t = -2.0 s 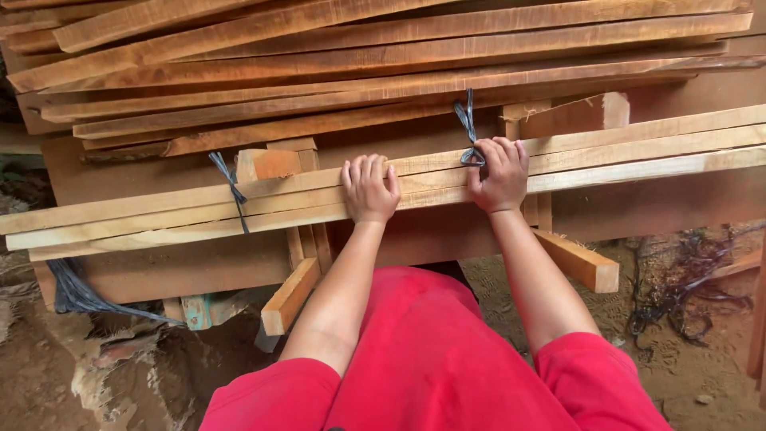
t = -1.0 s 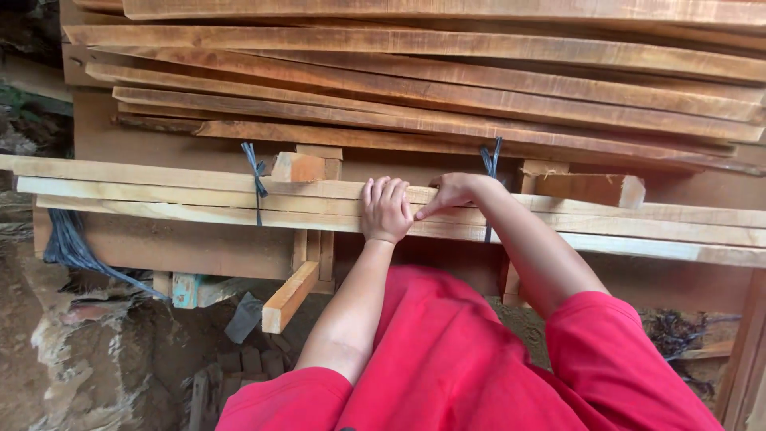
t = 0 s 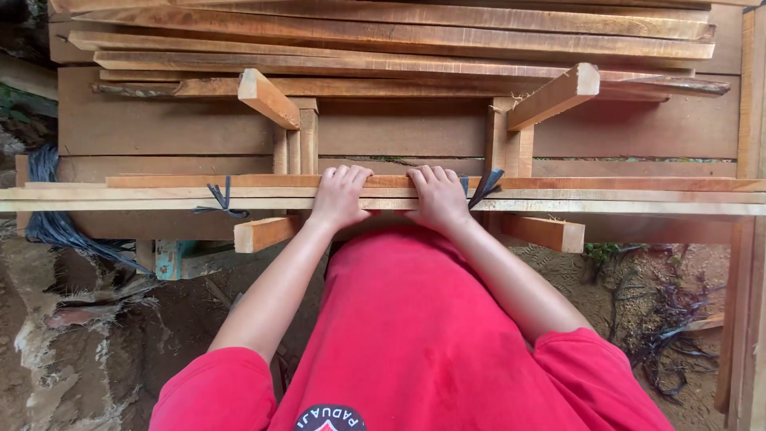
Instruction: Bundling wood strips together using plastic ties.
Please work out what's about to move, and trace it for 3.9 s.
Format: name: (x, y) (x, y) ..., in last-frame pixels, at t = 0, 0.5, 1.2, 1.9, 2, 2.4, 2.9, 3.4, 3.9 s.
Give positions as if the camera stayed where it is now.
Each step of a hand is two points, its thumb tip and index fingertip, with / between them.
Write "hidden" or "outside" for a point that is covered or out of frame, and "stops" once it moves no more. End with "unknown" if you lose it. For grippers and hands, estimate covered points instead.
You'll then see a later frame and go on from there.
tied bundle of pale wood strips: (377, 194) (372, 191) (377, 193) (363, 196) (364, 203) (359, 196) (363, 191) (368, 189) (369, 195)
left hand: (363, 210)/(371, 172) (366, 207)/(370, 171) (379, 210)/(378, 173) (356, 189)/(369, 191) (357, 193)/(368, 193) (351, 175)/(369, 187) (348, 165)/(360, 182) (355, 172)/(365, 190) (345, 192)/(350, 205)
right hand: (407, 217)/(412, 174) (402, 209)/(411, 171) (403, 213)/(415, 175) (367, 192)/(400, 190) (371, 192)/(402, 187) (377, 197)/(385, 177) (393, 211)/(394, 178) (385, 200)/(398, 187) (405, 220)/(411, 171)

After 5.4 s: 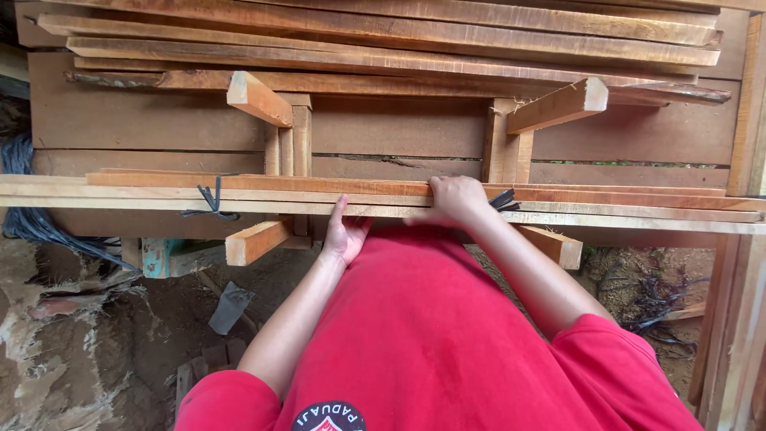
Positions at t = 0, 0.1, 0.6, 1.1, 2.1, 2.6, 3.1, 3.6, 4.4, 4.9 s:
tied bundle of pale wood strips: (369, 198) (365, 201) (366, 199) (367, 199) (365, 166) (368, 166) (373, 156) (373, 157) (362, 163) (359, 163)
left hand: (344, 189)/(357, 194) (347, 186)/(362, 193) (352, 181)/(370, 188) (333, 186)/(339, 196) (286, 165)/(310, 177) (287, 167)/(306, 174) (290, 163)/(314, 167) (284, 161)/(316, 168) (272, 163)/(295, 178) (269, 160)/(285, 186)
right hand: (416, 217)/(432, 188) (396, 190)/(425, 195) (387, 203)/(420, 195) (403, 224)/(408, 178) (394, 161)/(412, 150) (394, 160)/(413, 145) (431, 195)/(434, 123) (420, 183)/(437, 115) (435, 155)/(455, 148) (433, 155)/(452, 153)

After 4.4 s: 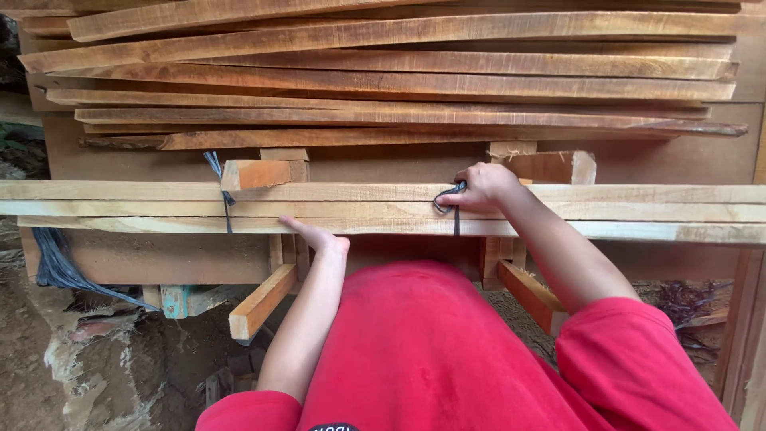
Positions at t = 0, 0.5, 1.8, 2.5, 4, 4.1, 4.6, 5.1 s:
tied bundle of pale wood strips: (365, 210) (362, 212) (360, 211) (372, 227) (637, 352) (669, 340) (716, 273) (704, 193)
left hand: (277, 216)/(301, 220) (274, 217)/(291, 231) (276, 220)/(291, 227) (264, 248)/(286, 241) (615, 343)/(563, 268) (661, 328)/(600, 260) (763, 222)/(669, 187) outside/(697, 100)
right hand: (437, 203)/(458, 191) (435, 206)/(455, 197) (433, 211)/(452, 199) (467, 223)/(492, 202) outside outside/(723, 425) (721, 383)/(698, 376) (686, 296)/(653, 287)

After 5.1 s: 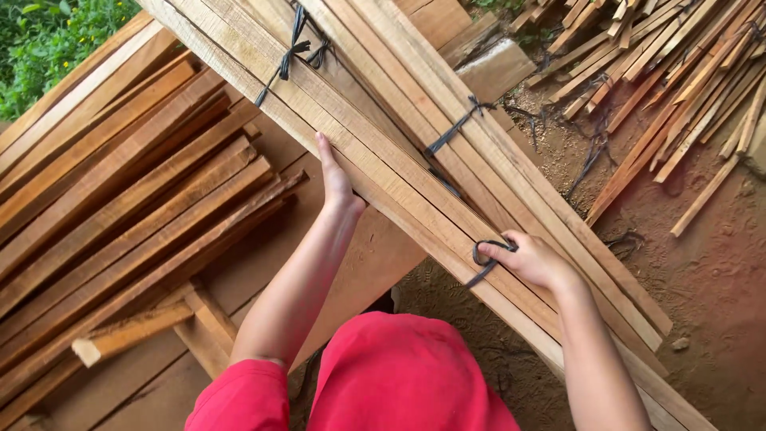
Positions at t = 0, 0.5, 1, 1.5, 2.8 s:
tied bundle of pale wood strips: (393, 186) (397, 155) (394, 159) (386, 157) (373, 166)
left hand: (315, 132)/(338, 146) (336, 96)/(349, 120) (336, 97)/(344, 125) (334, 94)/(341, 124) (325, 104)/(326, 115)
right hand: (481, 248)/(500, 242) (454, 225)/(476, 227) (448, 222)/(466, 232) (437, 222)/(451, 236) (442, 317)/(489, 278)

